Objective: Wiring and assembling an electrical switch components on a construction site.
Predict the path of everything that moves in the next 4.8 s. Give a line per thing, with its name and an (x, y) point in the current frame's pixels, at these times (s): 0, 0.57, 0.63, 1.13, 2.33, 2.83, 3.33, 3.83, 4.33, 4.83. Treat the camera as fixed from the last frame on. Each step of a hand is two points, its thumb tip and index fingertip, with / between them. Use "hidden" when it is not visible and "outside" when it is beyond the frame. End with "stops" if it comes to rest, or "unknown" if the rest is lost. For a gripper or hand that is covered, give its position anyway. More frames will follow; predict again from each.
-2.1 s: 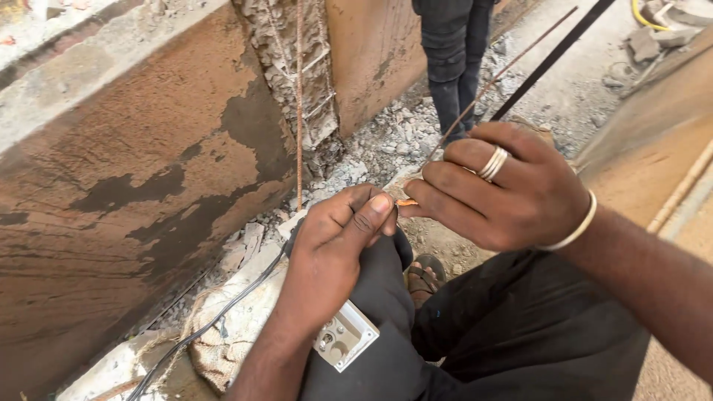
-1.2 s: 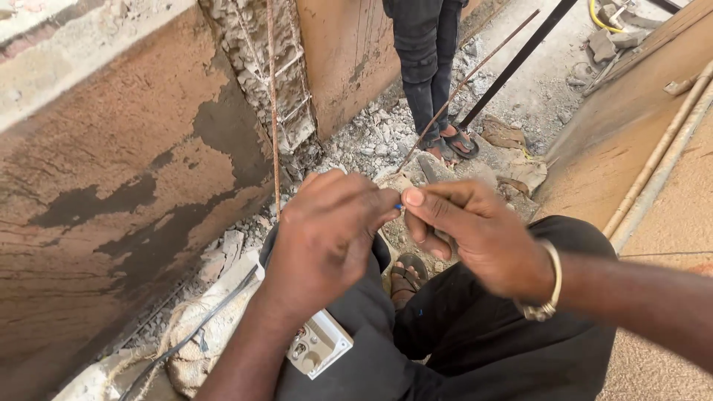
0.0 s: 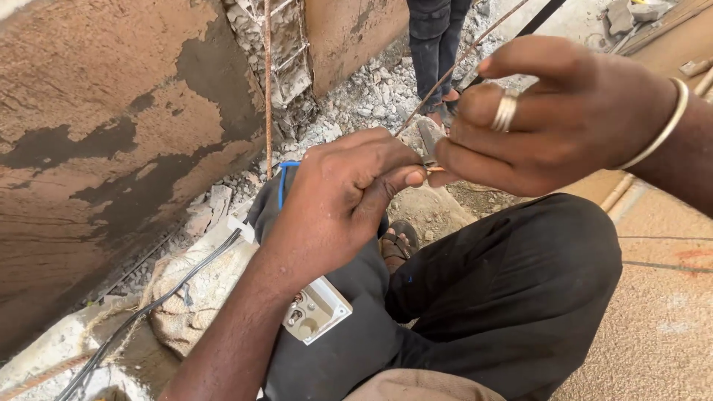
white square switch plate: (315, 309) (315, 309) (315, 309) (315, 309) (318, 294) (325, 272) (318, 283) (317, 284) (313, 288) (311, 293)
blue wire with stripped copper end: (428, 168) (261, 156) (258, 158) (353, 110) (343, 310) (365, 309) (330, 312) (333, 313) (328, 313) (308, 322)
left hand: (413, 171)/(415, 169) (417, 147)/(416, 130) (415, 153)/(414, 138) (377, 140)/(379, 113) (303, 336)/(295, 298) (311, 311)/(295, 272) (309, 321)/(293, 285) (309, 321)/(294, 287) (308, 323)/(293, 290) (308, 328)/(293, 290)

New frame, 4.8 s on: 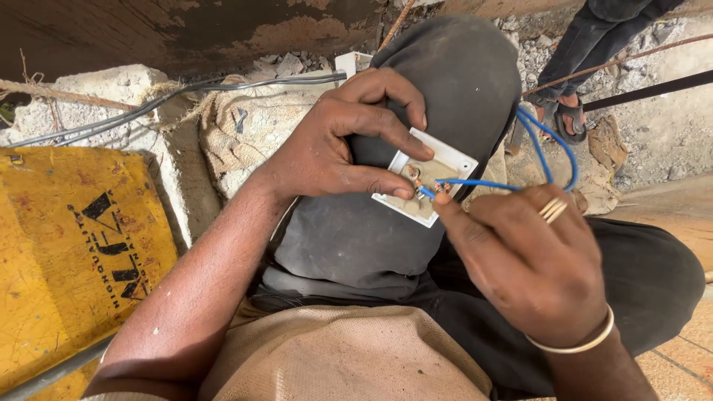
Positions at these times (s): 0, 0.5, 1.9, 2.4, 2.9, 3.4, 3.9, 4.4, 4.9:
white square switch plate: (426, 177) (428, 177) (458, 219) (502, 216) (493, 138) (494, 158) (487, 159) (396, 142) (431, 173)
blue wire with stripped copper end: (428, 194) (427, 181) (513, 168) (531, 97) (417, 78) (468, 158) (469, 143) (391, 145) (437, 139)
left hand: (408, 204)/(418, 162) (407, 209)/(417, 166) (438, 191)/(450, 182) (452, 196)/(479, 180) (452, 183)/(445, 167) (475, 175)/(497, 104) (455, 166)/(504, 100) (384, 166)/(427, 102) (455, 160)/(460, 132)
right hand: (447, 214)/(443, 201) (441, 212)/(444, 197) (445, 92)/(454, 65) (582, 122)/(549, 95) (511, 146)/(500, 76) (489, 207)/(497, 121) (468, 196)/(510, 110) (427, 169)/(425, 167) (383, 178)/(386, 181)

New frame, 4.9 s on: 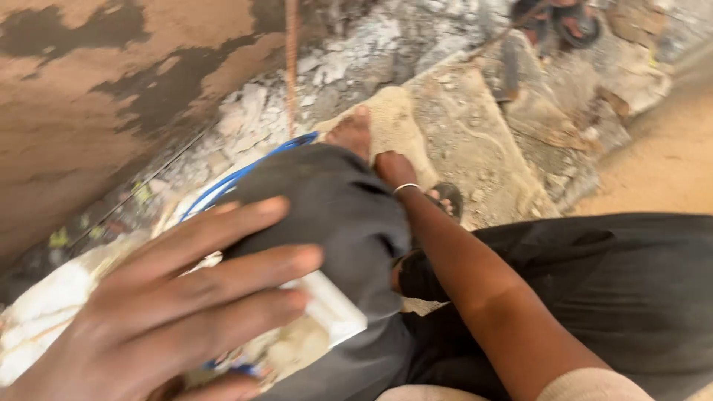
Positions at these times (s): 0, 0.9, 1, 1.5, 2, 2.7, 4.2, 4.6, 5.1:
white square switch plate: (301, 329) (338, 346) (340, 343) (342, 346) (351, 344) stops
blue wire with stripped copper end: (234, 368) (321, 360) (325, 358) (337, 361) (344, 357) (347, 351) (356, 349) stops
small metal terminal screw: hidden (358, 392) (356, 392) (345, 395) outside (371, 364) (372, 369) (350, 378) (383, 361)
left hand: (273, 381)/(299, 292) (345, 379)/(354, 298) (344, 377)/(350, 297) (364, 380)/(358, 303) (368, 373)/(356, 294) (369, 375)/(355, 290) (378, 378)/(361, 287) stops
right hand: (381, 164)/(385, 165) (398, 367)/(410, 360) (390, 366)/(402, 362) (387, 368)/(408, 362) (385, 394)/(388, 386) (443, 381)/(438, 353) (446, 384)/(439, 350) outside/(410, 360) (447, 375)/(458, 351)

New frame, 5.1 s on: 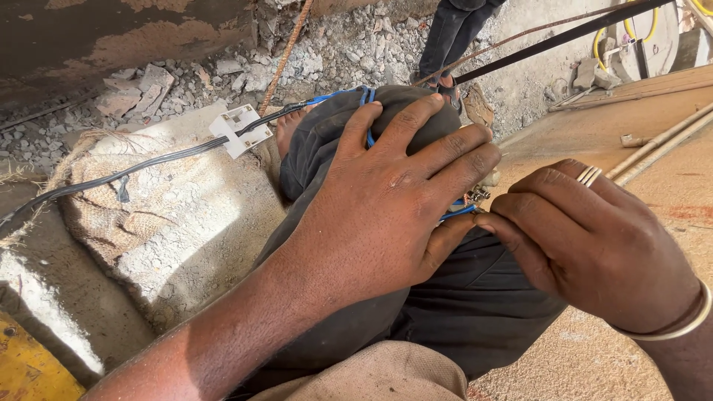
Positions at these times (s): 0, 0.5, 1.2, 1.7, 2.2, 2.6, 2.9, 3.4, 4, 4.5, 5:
white square switch plate: (477, 189) (477, 189) (477, 189) (476, 191) (476, 191) (476, 190) (477, 190) (479, 188) (478, 198) (442, 223) (438, 229)
blue wire with stripped copper end: (459, 212) (459, 211) (460, 213) (457, 215) (456, 214) (457, 215) (458, 214) (458, 214) (451, 225) (420, 246) (422, 247)
left hand: (469, 233)/(486, 151) (469, 231)/(485, 151) (468, 232)/(486, 151) (468, 234)/(484, 156) (467, 232)/(484, 154) (470, 232)/(483, 155) (468, 233)/(484, 155) (470, 233)/(483, 156) (463, 239)/(491, 164) (437, 247)/(461, 187) (440, 255)/(472, 185)
right hand: (490, 238)/(508, 211) (497, 227)/(521, 218) (513, 253)/(497, 210) (504, 247)/(509, 210) (508, 241)/(512, 212) (506, 245)/(504, 212) (503, 244)/(511, 212) (508, 244)/(505, 210) (523, 266)/(496, 218) (457, 262)/(477, 252) (445, 264)/(470, 251)

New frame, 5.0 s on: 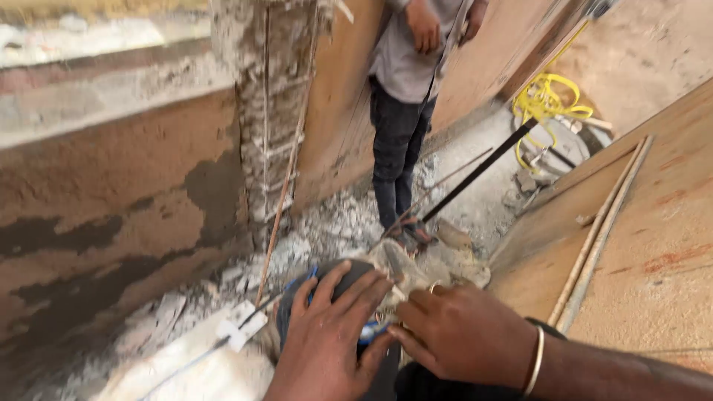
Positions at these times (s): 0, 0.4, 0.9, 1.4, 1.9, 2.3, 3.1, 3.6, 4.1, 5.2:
white square switch plate: (379, 317) (380, 294) (372, 311) (375, 309) (377, 269) (358, 301) (350, 304) (364, 300) (363, 306) (366, 310)
blue wire with stripped copper end: (372, 335) (375, 314) (361, 334) (370, 327) (360, 293) (348, 318) (336, 326) (350, 325) (353, 332) (355, 335)
left hand: (388, 337)/(389, 276) (387, 318)/(384, 264) (379, 327)/(380, 274) (383, 321)/(379, 276) (376, 293)/(380, 236) (361, 308)/(362, 258) (359, 310)/(360, 254) (373, 319)/(368, 261) (372, 329)/(372, 267) (371, 331)/(378, 267)
right hand: (401, 343)/(416, 325) (407, 326)/(412, 308) (619, 58)/(608, 56) (448, 251)/(428, 250) (412, 357)/(410, 345) (489, 297)/(458, 264) (413, 326)/(404, 300) (387, 327)/(403, 303) (394, 336)/(407, 315) (407, 335)/(413, 312)

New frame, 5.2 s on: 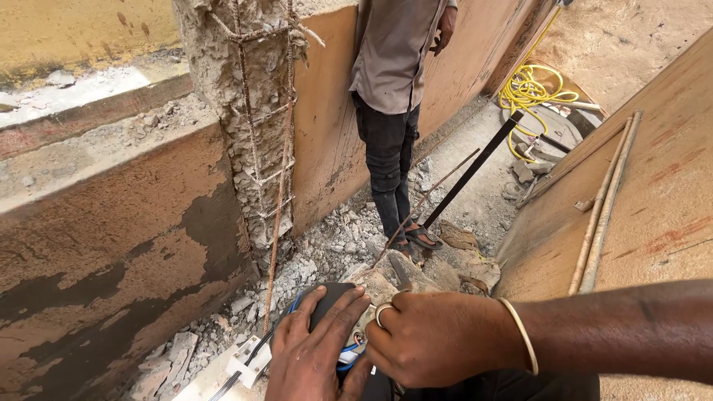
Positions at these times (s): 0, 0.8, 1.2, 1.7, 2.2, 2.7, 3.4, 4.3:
white square switch plate: (356, 338) (364, 330) (366, 321) (370, 310) (371, 304) (377, 299) (363, 295) (353, 290)
blue wire with stripped copper end: (348, 364) (352, 358) (360, 346) (368, 329) (364, 330) (370, 322) (351, 326) (348, 318)
left hand: (364, 357)/(363, 292) (372, 357)/(366, 291) (374, 343)/(365, 284) (380, 332)/(372, 275) (382, 331)/(370, 277) (387, 323)/(376, 269) (376, 310)/(359, 272) (377, 315)/(356, 270)
right hand: (395, 360)/(398, 335) (400, 354)/(403, 329) (391, 345)/(416, 337) (403, 328)/(402, 305) (409, 319)/(408, 301) (390, 319)/(409, 325) unknown

